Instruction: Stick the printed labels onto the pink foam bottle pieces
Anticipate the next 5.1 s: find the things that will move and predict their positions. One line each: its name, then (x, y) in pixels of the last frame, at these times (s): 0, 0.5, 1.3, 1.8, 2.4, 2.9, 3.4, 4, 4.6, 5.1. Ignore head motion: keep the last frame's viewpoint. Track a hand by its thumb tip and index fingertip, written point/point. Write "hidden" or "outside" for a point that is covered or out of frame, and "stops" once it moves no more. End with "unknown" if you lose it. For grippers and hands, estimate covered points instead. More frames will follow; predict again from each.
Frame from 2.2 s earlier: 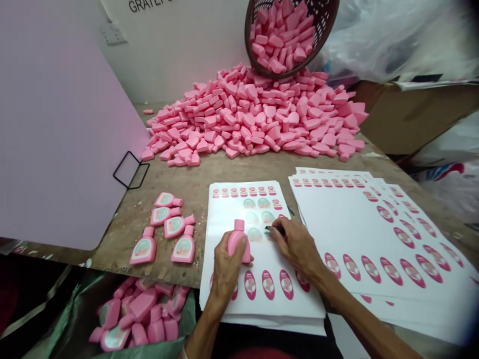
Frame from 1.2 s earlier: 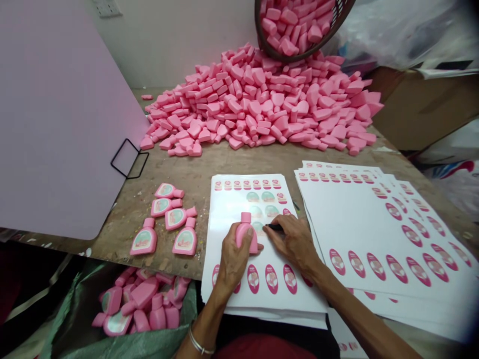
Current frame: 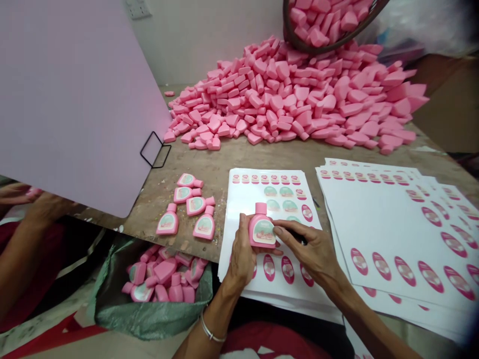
black tweezers: (295, 235) (294, 235) (283, 204) (282, 209) (278, 216) (313, 217) (317, 222) (336, 224) (323, 235) (320, 220)
pink foam bottle: (261, 228) (261, 227) (238, 239) (214, 221) (213, 227) stops
pink foam bottle: hidden hidden hidden hidden (252, 251) (288, 229) stops
labeled pink foam bottle: (204, 225) (204, 225) (204, 225) (196, 219) (194, 223) stops
pale green printed label: (263, 231) (264, 231) (239, 241) (211, 223) (213, 228) stops
pale green printed label: (293, 220) (293, 220) hidden hidden hidden hidden (298, 223) (305, 223) (290, 231) (287, 231)
left hand: (242, 214)/(265, 214) (267, 221)/(268, 217) (243, 233)/(245, 234) (211, 217)/(204, 209) (260, 236)/(266, 234) (303, 223)/(294, 221) (300, 220)/(293, 220) (277, 209)/(290, 216) (272, 210)/(297, 215) (304, 233)/(295, 221)
right hand: (275, 229)/(271, 223) (273, 228)/(269, 223) (263, 207)/(267, 194) (205, 142)/(213, 142) (274, 235)/(261, 223) (310, 219)/(310, 219) (305, 219)/(309, 220) (318, 219)/(314, 215) (301, 227)/(296, 222) (304, 224)/(310, 208)

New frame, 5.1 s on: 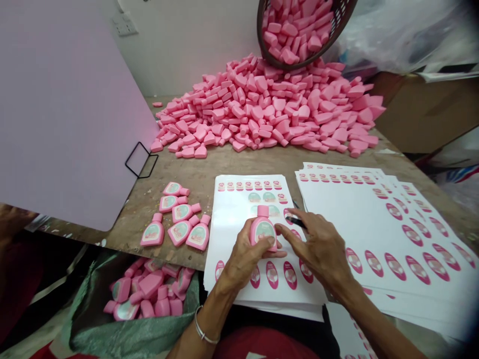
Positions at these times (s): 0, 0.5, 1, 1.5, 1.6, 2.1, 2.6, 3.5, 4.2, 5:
black tweezers: (295, 221) (279, 215) (196, 216) hidden hidden hidden (200, 210) (245, 150) (207, 127) (210, 153)
pink foam bottle: (198, 235) (198, 235) (191, 236) (165, 283) hidden hidden hidden hidden hidden hidden
pink foam bottle: (263, 230) (219, 240) hidden hidden hidden hidden hidden hidden hidden hidden
labeled pink foam bottle: (174, 189) (174, 189) (174, 189) (174, 189) (174, 189) (162, 219) hidden hidden hidden hidden
labeled pink foam bottle: (183, 212) (183, 212) (183, 212) (138, 250) (134, 263) hidden hidden hidden hidden hidden
labeled pink foam bottle: (153, 232) (153, 232) (153, 232) (106, 308) (100, 317) hidden hidden hidden hidden hidden
labeled pink foam bottle: (180, 231) (180, 231) (180, 231) (149, 268) (142, 288) hidden hidden hidden hidden hidden
pale green printed label: (264, 233) (220, 242) hidden hidden hidden hidden hidden hidden hidden hidden
left hand: (277, 235)/(272, 223) (219, 231)/(224, 234) (171, 185)/(174, 188) (124, 238)/(135, 247) (114, 252)/(128, 262) (109, 262)/(122, 267) (135, 238)/(142, 237) (191, 154)/(184, 151) (178, 141)/(174, 140) (188, 176)/(186, 178)
right hand: (281, 226)/(286, 210) (256, 223)/(261, 206) (193, 247)/(196, 204) (167, 288)/(158, 245) (162, 297)/(149, 256) (176, 223)/(183, 219) (201, 214)/(193, 217) (240, 148)/(238, 152) (208, 127)/(204, 125) (209, 153)/(202, 149)

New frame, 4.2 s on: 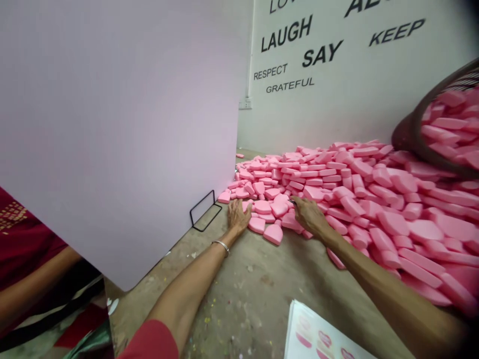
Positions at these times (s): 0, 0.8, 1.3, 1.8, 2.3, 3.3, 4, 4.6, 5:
black tweezers: (294, 204) (300, 259) outside hidden hidden outside hidden hidden hidden
pink foam bottle: hidden (255, 263) (275, 313) outside outside outside outside outside outside
left hand: (251, 205)/(246, 201) (250, 272)/(244, 268) (250, 333)/(263, 326) unknown
right hand: (297, 206)/(290, 199) (299, 260)/(287, 244) outside unknown

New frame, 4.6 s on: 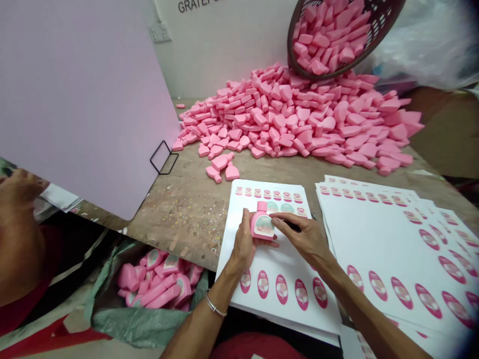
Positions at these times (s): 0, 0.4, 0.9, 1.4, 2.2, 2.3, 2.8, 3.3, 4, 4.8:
black tweezers: (290, 225) (288, 224) (287, 224) (270, 209) (244, 216) (276, 219) (300, 221) (300, 230) (300, 230) (307, 239)
pink foam bottle: (262, 223) (261, 222) (260, 221) (259, 232) (199, 217) stops
pink foam bottle: (231, 173) (231, 173) (231, 173) (231, 173) (235, 219) (244, 228) (257, 234) (272, 231) stops
pale green printed label: (264, 225) (262, 225) (261, 223) (260, 236) (199, 218) stops
pale green printed label: (286, 221) (286, 221) (286, 221) (286, 221) (286, 221) (286, 221) (286, 221) (290, 226) (288, 226) (280, 237)
left hand: (248, 208)/(270, 214) (246, 207)/(268, 212) (266, 217)/(269, 214) (277, 247)/(271, 226) (233, 209)/(237, 211) (244, 217)/(248, 222) (267, 225)/(263, 227) (282, 223)/(279, 225) (280, 223)/(280, 224) (258, 217)/(281, 223)
right hand: (273, 220)/(269, 217) (272, 219)/(268, 216) (270, 220)/(266, 216) (256, 221)/(259, 198) (237, 227)/(240, 207) (264, 233)/(270, 212) (298, 220)/(298, 221) (295, 226)/(296, 230) (292, 227)/(298, 228) (289, 234)/(284, 227)

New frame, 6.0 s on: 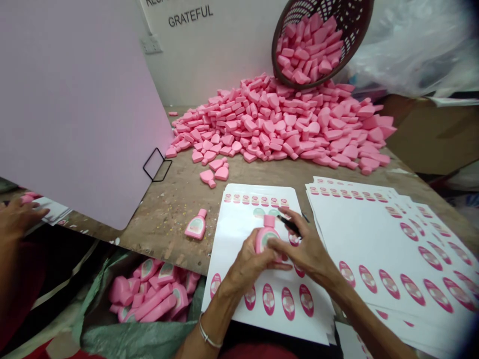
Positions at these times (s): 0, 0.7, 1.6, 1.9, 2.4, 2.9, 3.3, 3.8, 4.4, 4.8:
black tweezers: (289, 224) (232, 176) (253, 227) (278, 209) (275, 210) (274, 210) (272, 210) (285, 207) (270, 216) (265, 216)
pink foam bottle: (267, 238) (195, 228) stops
pink foam bottle: (222, 174) (223, 174) (243, 237) (249, 223) (251, 217) (251, 216) (250, 216) (249, 215) (247, 217) (244, 216)
pale green printed label: (269, 241) (193, 231) stops
pale green printed label: (261, 210) (261, 210) (261, 210) (261, 210) (261, 211) (261, 212) (261, 213) (265, 207) (247, 218) (243, 218)
left hand: (283, 249)/(279, 235) (196, 227)/(198, 219) (238, 229)/(246, 225) (258, 216)/(255, 219) (258, 208)/(255, 212) (257, 208)/(255, 212) (256, 207)/(254, 212) (251, 204)/(252, 209) (231, 203)/(253, 210) (226, 203)/(249, 207)
right hand: (272, 236)/(279, 209) (223, 181)/(232, 174) (243, 228)/(250, 235) (276, 206)/(276, 210) (274, 208)/(274, 212) (269, 210)/(273, 211) (268, 210)/(272, 210) (272, 203)/(277, 208) (255, 212)/(252, 210) (251, 213)/(249, 210)

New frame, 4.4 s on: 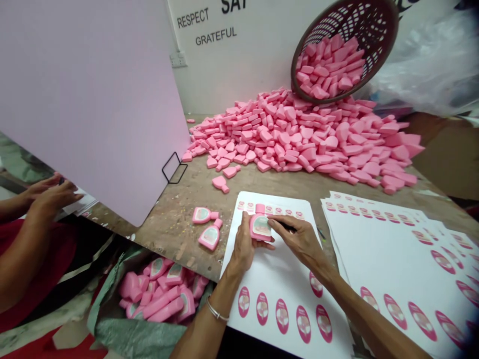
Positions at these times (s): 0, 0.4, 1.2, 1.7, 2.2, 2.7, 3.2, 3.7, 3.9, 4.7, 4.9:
black tweezers: (285, 226) (280, 226) (270, 221) (259, 215) (226, 187) (289, 250) (305, 224) (305, 229) (309, 225) stops
pink foam bottle: (260, 225) (257, 224) (254, 224) (246, 234) (222, 230) (215, 234) stops
pink foam bottle: (219, 182) (219, 182) (219, 182) (219, 182) (218, 183) (264, 283) (282, 226) stops
pale green printed label: (262, 226) (258, 226) (255, 227) (246, 238) (223, 233) (214, 234) stops
left hand: (246, 210)/(268, 219) (241, 210)/(264, 215) (260, 225)/(261, 217) (257, 243)/(253, 228) (223, 229)/(218, 226) (272, 275)/(281, 280) (293, 218)/(288, 222) stops
right hand: (270, 222)/(267, 219) (266, 222)/(263, 218) (259, 220)/(262, 212) (245, 222)/(251, 205) (220, 188)/(226, 189) (280, 263)/(273, 253) (302, 221)/(302, 223) (298, 224)/(301, 231) (302, 222)/(303, 226) stops

